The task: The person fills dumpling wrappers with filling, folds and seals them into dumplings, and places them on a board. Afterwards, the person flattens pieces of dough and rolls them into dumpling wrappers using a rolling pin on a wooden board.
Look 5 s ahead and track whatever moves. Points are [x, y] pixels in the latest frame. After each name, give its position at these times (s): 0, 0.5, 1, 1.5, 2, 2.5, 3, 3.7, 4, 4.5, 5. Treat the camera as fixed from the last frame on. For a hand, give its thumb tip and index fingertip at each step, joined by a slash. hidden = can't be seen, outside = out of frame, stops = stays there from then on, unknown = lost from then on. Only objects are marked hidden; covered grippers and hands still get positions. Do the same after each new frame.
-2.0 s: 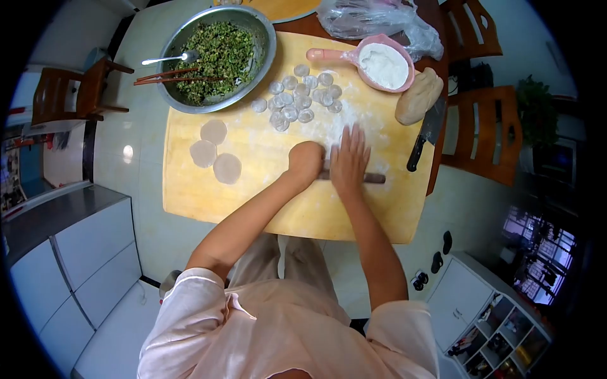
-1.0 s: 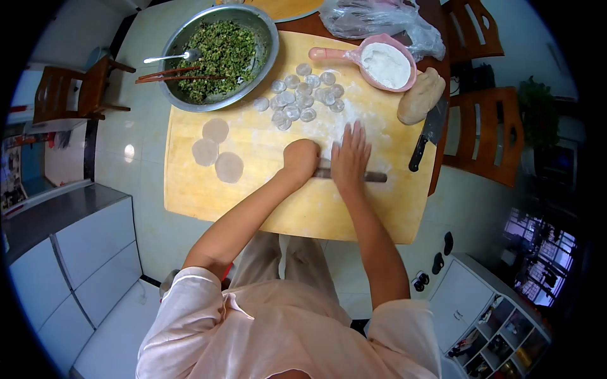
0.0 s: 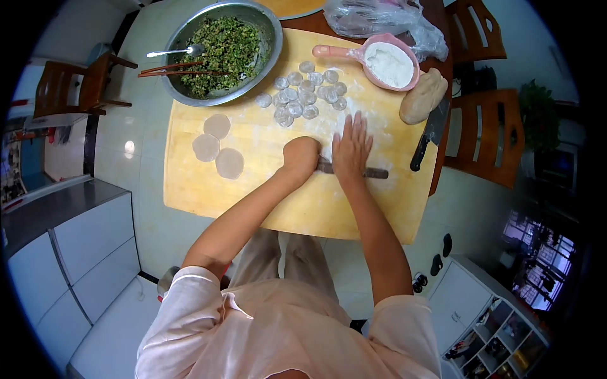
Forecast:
wooden rolling pin: [346, 170] [346, 170] [346, 170] [346, 169] [345, 172] [344, 173] [344, 172] [335, 195] [335, 200] [372, 179] [355, 193]
round dough wrapper: [323, 163] [323, 164] [324, 162] [324, 160] [323, 162] [323, 163] [321, 158] [316, 165] [250, 141] stops
round dough wrapper: [281, 114] [281, 114] [281, 114] [281, 114] [281, 114] [281, 114] [281, 114] [281, 114] [281, 114] [280, 119] [338, 179]
left hand: [313, 158]/[312, 155] [313, 160]/[312, 157] [314, 159]/[313, 155] [315, 159]/[316, 153] [315, 157]/[315, 152] [314, 156]/[315, 151] [313, 157]/[315, 149] [310, 159]/[309, 154] [245, 124]/[245, 117] [276, 127]/[279, 121] [335, 175]/[337, 172]
right hand: [339, 140]/[350, 120] [337, 138]/[348, 119] [336, 136]/[349, 117] [335, 135]/[347, 116] [337, 139]/[348, 120] [335, 146]/[345, 126] [333, 140]/[346, 120] [324, 192]/[332, 172] [337, 203]/[335, 191] [372, 184]/[372, 171] [347, 185]/[355, 167]

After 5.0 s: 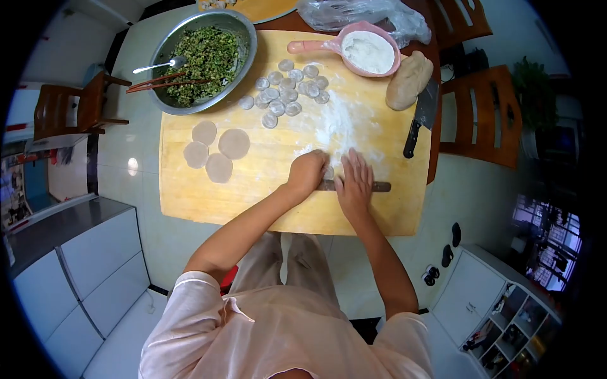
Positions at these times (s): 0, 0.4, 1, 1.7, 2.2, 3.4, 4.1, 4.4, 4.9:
wooden rolling pin: [346, 186] [344, 187] [345, 170] [340, 180] [339, 184] [338, 172] [341, 165] [335, 175] [335, 177]
round dough wrapper: [328, 173] [323, 171] [325, 164] [319, 165] [319, 167] [318, 163] [320, 160] [311, 164] [312, 166]
left hand: [324, 169]/[325, 166] [321, 167]/[321, 163] [320, 163]/[319, 159] [313, 156]/[312, 154] [314, 155]/[311, 155] [307, 162]/[309, 160] [307, 152]/[307, 152] [300, 159]/[300, 156] [300, 163]/[301, 157]
right hand: [337, 178]/[343, 159] [338, 176]/[344, 154] [335, 146]/[344, 125] [334, 162]/[343, 140] [332, 170]/[340, 149] [330, 148]/[339, 126] [330, 131]/[341, 112] [329, 154]/[336, 133] [328, 161]/[335, 139]

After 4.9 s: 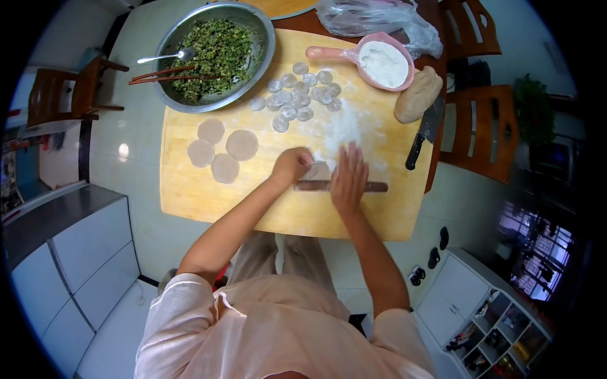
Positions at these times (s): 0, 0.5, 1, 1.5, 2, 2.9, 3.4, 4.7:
wooden rolling pin: [341, 186] [340, 192] [340, 198] [340, 196] [339, 196] [343, 184] [337, 194] [359, 180]
round dough wrapper: [318, 171] [318, 173] [315, 170] [317, 163] [318, 161] [324, 167] [315, 174] [233, 176]
round dough wrapper: [280, 124] [280, 124] [280, 124] [280, 124] [280, 124] [280, 124] [280, 124] [342, 167]
left hand: [307, 168]/[309, 163] [309, 165]/[309, 162] [308, 163]/[307, 162] [308, 157]/[306, 156] [309, 154]/[309, 151] [319, 157]/[315, 157] [312, 168]/[311, 166] [341, 159]/[339, 159]
right hand: [336, 169]/[345, 149] [337, 179]/[344, 159] [336, 194]/[343, 173] [336, 192]/[343, 171] [334, 191]/[342, 170] [334, 164]/[346, 145] [329, 193]/[335, 175] [355, 163]/[362, 146]

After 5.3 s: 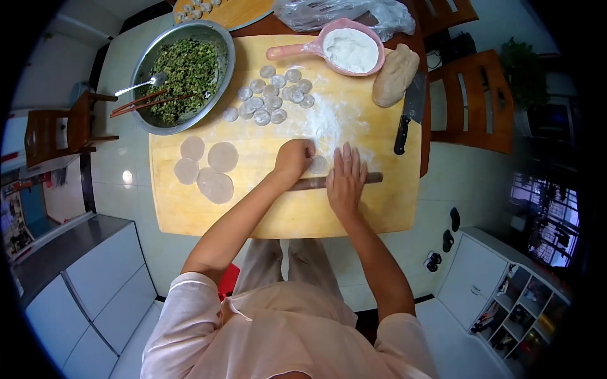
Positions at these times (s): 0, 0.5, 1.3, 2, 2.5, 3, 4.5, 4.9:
round dough wrapper: [318, 164] [317, 165] [314, 162] [308, 167] [306, 165] [305, 165] [295, 165] [295, 165]
left hand: [311, 161]/[309, 157] [308, 161]/[307, 158] [307, 153]/[305, 151] [295, 163]/[298, 161] [295, 161]/[296, 159] [297, 160]/[297, 159] [289, 159]/[288, 157] [290, 152]/[290, 152]
right hand: [334, 170]/[339, 147] [329, 168]/[334, 146] [324, 152]/[332, 129] [325, 175]/[330, 153] [323, 167]/[329, 145] [324, 164]/[328, 143] [324, 179]/[327, 159] [322, 169]/[328, 149]

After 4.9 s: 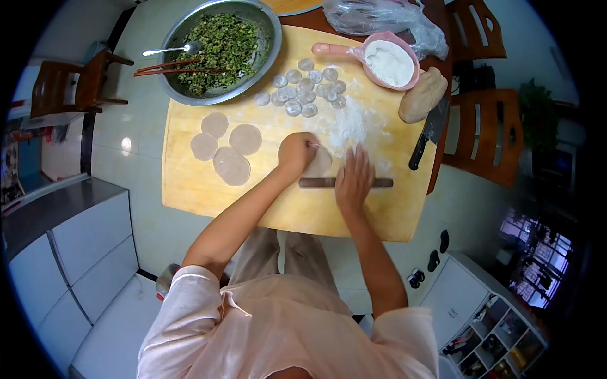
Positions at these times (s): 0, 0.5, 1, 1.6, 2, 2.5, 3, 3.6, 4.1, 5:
wooden rolling pin: [346, 183] [346, 181] [343, 185] [390, 152] [377, 169] [355, 180] [353, 174] [351, 171] [348, 175] [346, 169]
round dough wrapper: [319, 161] [321, 161] [314, 164] [206, 181] stops
round dough wrapper: [293, 108] [293, 108] [293, 108] [293, 108] [295, 115] [337, 167] [333, 166] [330, 164] stops
left hand: [314, 147]/[314, 147] [316, 148]/[316, 148] [311, 161]/[311, 154] [284, 124]/[291, 111] [297, 120]/[298, 116] [334, 166]/[334, 162] [327, 164]/[326, 160] [322, 158]/[324, 155] [318, 157]/[320, 155] [318, 158]/[317, 156]
right hand: [342, 170]/[352, 152] [339, 166]/[349, 146] [334, 183]/[339, 165] [387, 152]/[392, 142] [374, 175]/[380, 163] [345, 172]/[355, 153] [346, 155]/[353, 136] [341, 150]/[350, 129] [338, 160]/[346, 137] [334, 145]/[344, 124]

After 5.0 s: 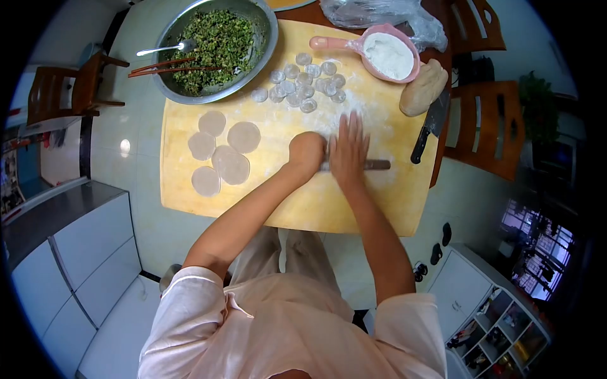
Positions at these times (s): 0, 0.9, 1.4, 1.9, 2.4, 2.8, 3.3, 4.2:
wooden rolling pin: [348, 165] [346, 159] [345, 160] [346, 159] [344, 162] [339, 175] [340, 180] [340, 184]
round dough wrapper: [326, 159] [324, 156] [321, 157] [321, 157] [317, 157] [314, 162] [315, 164] [308, 160]
left hand: [318, 154]/[318, 152] [315, 153]/[314, 151] [312, 155]/[312, 150] [313, 150]/[313, 145] [311, 152]/[308, 146] [304, 157]/[304, 152] [304, 156]/[302, 153] [298, 150]/[298, 150]
right hand: [335, 140]/[344, 118] [332, 132]/[341, 109] [332, 125]/[341, 104] [330, 127]/[340, 104] [331, 131]/[341, 109] [333, 156]/[341, 135] [335, 165]/[340, 144] [333, 173]/[340, 153]

